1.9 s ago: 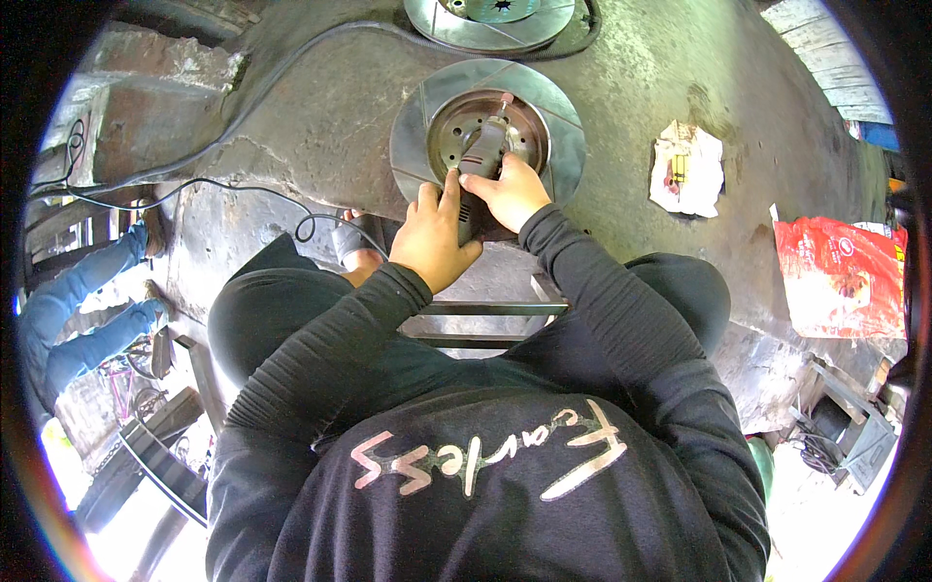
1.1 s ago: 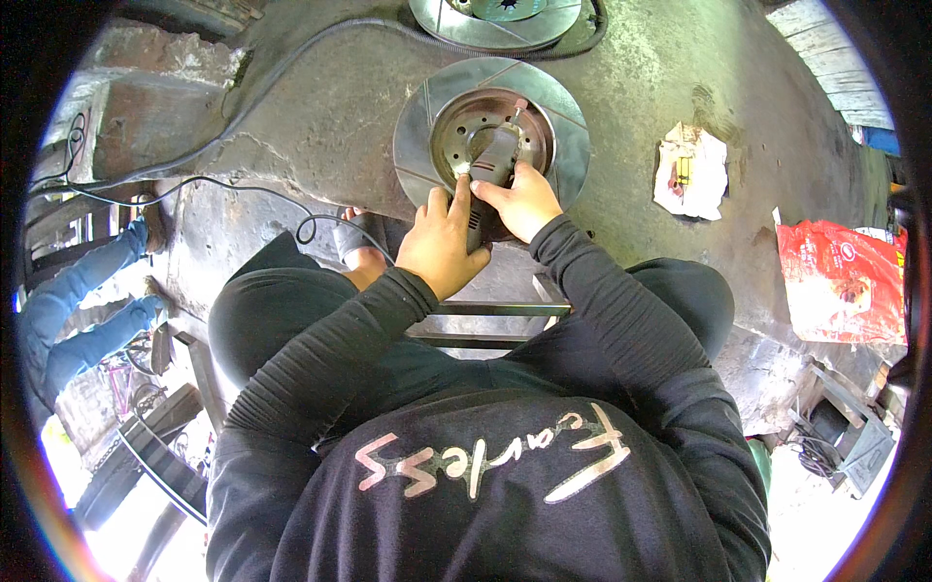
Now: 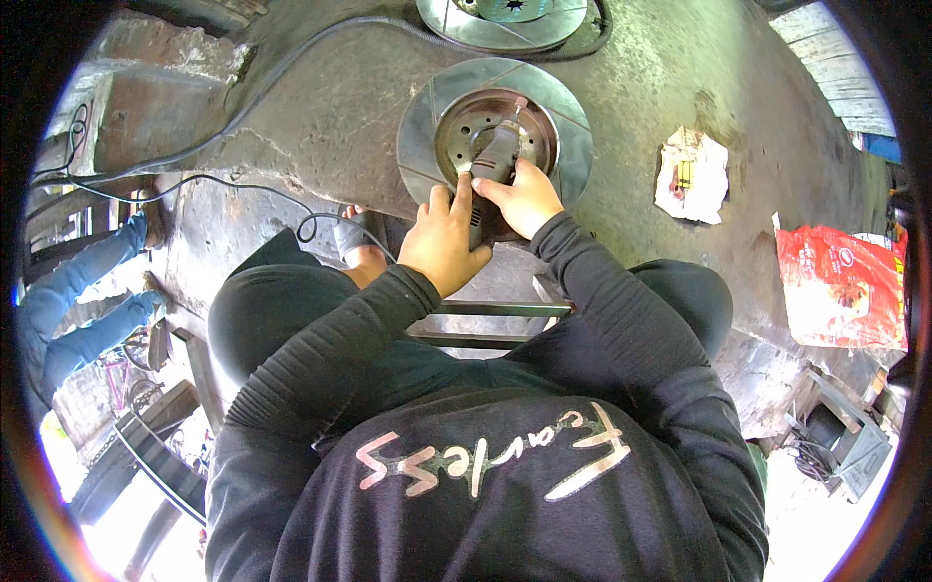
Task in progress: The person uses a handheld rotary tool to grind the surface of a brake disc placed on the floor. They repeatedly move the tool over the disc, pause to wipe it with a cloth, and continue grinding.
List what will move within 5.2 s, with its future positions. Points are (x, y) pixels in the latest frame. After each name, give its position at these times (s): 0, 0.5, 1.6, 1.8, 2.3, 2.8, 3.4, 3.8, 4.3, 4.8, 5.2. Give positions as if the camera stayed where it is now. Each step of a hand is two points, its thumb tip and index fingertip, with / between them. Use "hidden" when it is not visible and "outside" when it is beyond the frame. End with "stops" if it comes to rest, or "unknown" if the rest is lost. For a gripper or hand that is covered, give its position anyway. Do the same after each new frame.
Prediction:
gray corded rotary tool: (492, 166) (494, 169) (480, 174) (470, 183) (466, 175) (462, 176) (466, 177) (464, 178) (455, 169) (461, 171) (462, 174)
right hand: (476, 182)/(500, 174) (478, 184)/(503, 177) (470, 192)/(487, 177) (468, 200)/(483, 186) (473, 198)/(484, 174) (442, 265)/(435, 220) stops

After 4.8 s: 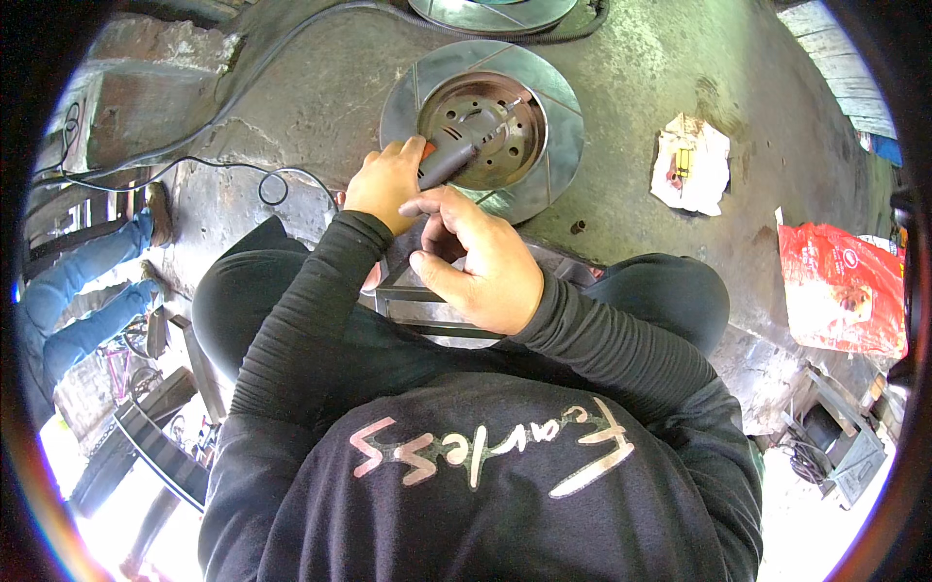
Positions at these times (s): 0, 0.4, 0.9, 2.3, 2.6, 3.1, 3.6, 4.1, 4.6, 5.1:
gray corded rotary tool: (446, 157) (447, 160) (441, 152) (439, 157) (438, 155) (463, 165) (429, 158) (429, 170) (429, 142) (437, 131)
left hand: (431, 184)/(421, 145) (431, 187)/(421, 145) (429, 183)/(419, 144) (425, 180)/(416, 146) (426, 182)/(414, 144) (438, 193)/(430, 155) (425, 192)/(402, 150) (415, 208)/(402, 152) (403, 173)/(406, 126) (413, 155)/(414, 117)
right hand: (420, 262)/(411, 212) (419, 262)/(409, 211) (421, 261)/(410, 210) (414, 264)/(409, 213) (413, 266)/(409, 214) (420, 265)/(406, 216) (451, 183)/(459, 164) (436, 151)/(436, 161) (435, 129)/(421, 138) (450, 116)/(433, 134)

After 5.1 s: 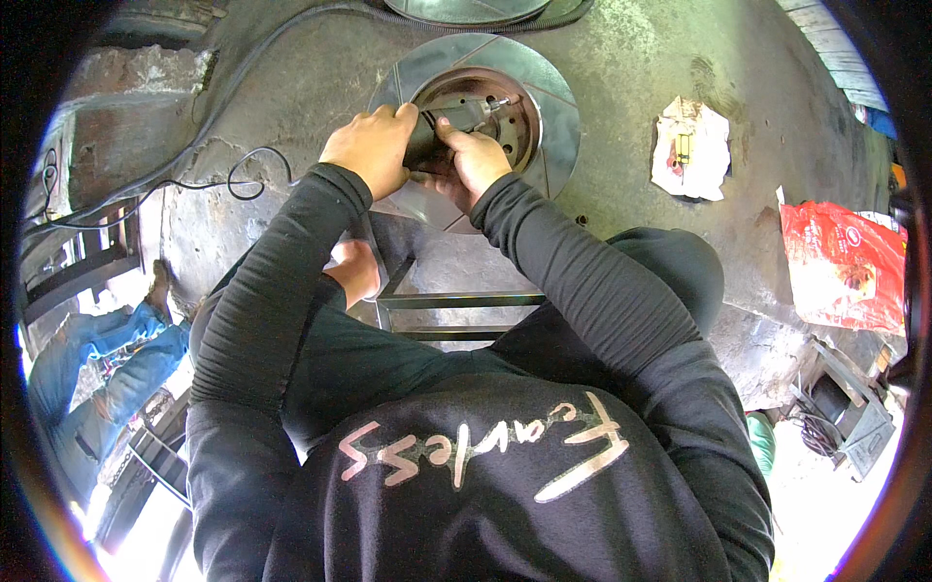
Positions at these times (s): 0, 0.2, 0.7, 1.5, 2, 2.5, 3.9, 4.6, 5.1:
gray corded rotary tool: (425, 132) (422, 137) (428, 132) (433, 136) (421, 135) (487, 175) (596, 177) (531, 247) (515, 159)
left hand: (402, 160)/(400, 121) (401, 165)/(397, 122) (407, 165)/(404, 122) (408, 168)/(410, 119) (405, 178)/(390, 121) (428, 161)/(418, 116) (361, 97)/(377, 120) (395, 30)/(391, 35) (175, 165)/(203, 138)
right hand: (437, 116)/(422, 136) (435, 118)/(419, 137) (441, 117)/(426, 126) (444, 120)/(431, 128) (428, 118)/(428, 123) (507, 104)/(490, 94) (592, 141)/(577, 129) (517, 227)/(526, 201) (497, 159)/(515, 101)

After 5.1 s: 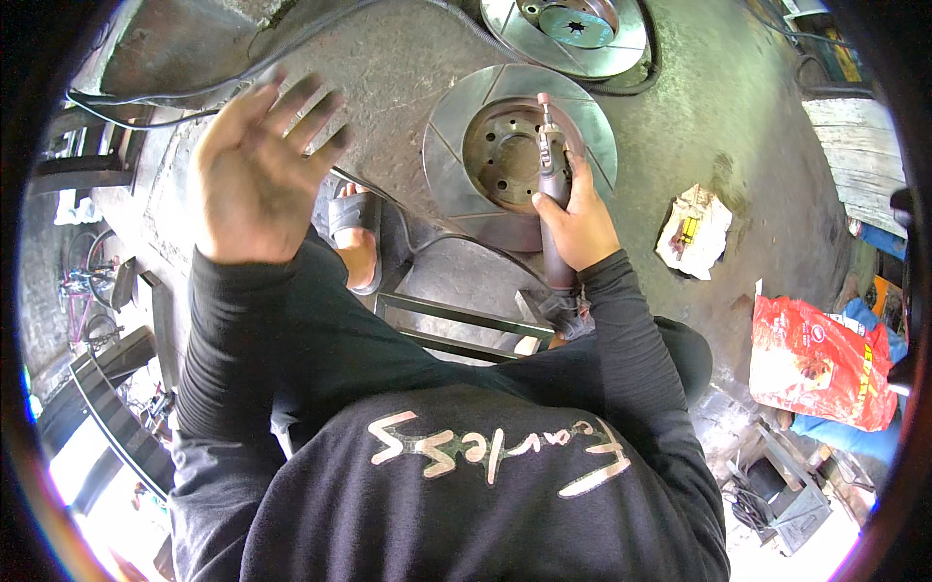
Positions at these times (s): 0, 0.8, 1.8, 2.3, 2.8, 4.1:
gray corded rotary tool: (555, 201) (549, 180) (548, 178) (542, 177) (531, 173) (511, 182)
left hand: (263, 81)/(295, 69) (130, 159)/(148, 120) stops
right hand: (540, 196)/(570, 150) (537, 197)/(561, 149) (534, 199)/(558, 149) (531, 201)/(554, 154) (523, 200)/(546, 151) (510, 212)/(527, 158)

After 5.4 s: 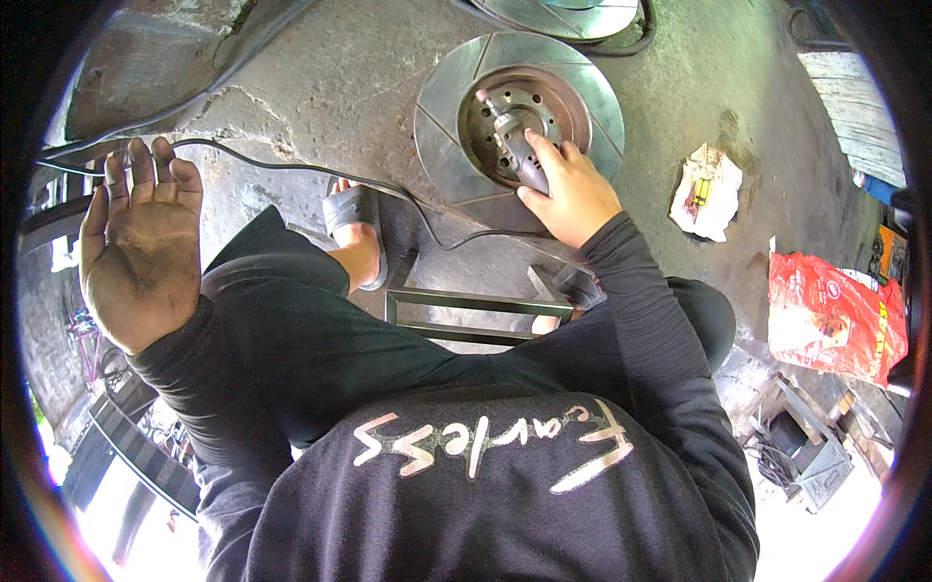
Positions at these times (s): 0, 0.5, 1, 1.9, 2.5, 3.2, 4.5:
gray corded rotary tool: (523, 154) (531, 143) (522, 144) (532, 143) (535, 158) (538, 148) (563, 129)
right hand: (526, 189)/(532, 133) (530, 177)/(540, 121) (528, 181)/(531, 124) (540, 176)/(532, 118) (546, 187)/(528, 128) (549, 178)/(534, 120) (563, 159)/(563, 103)

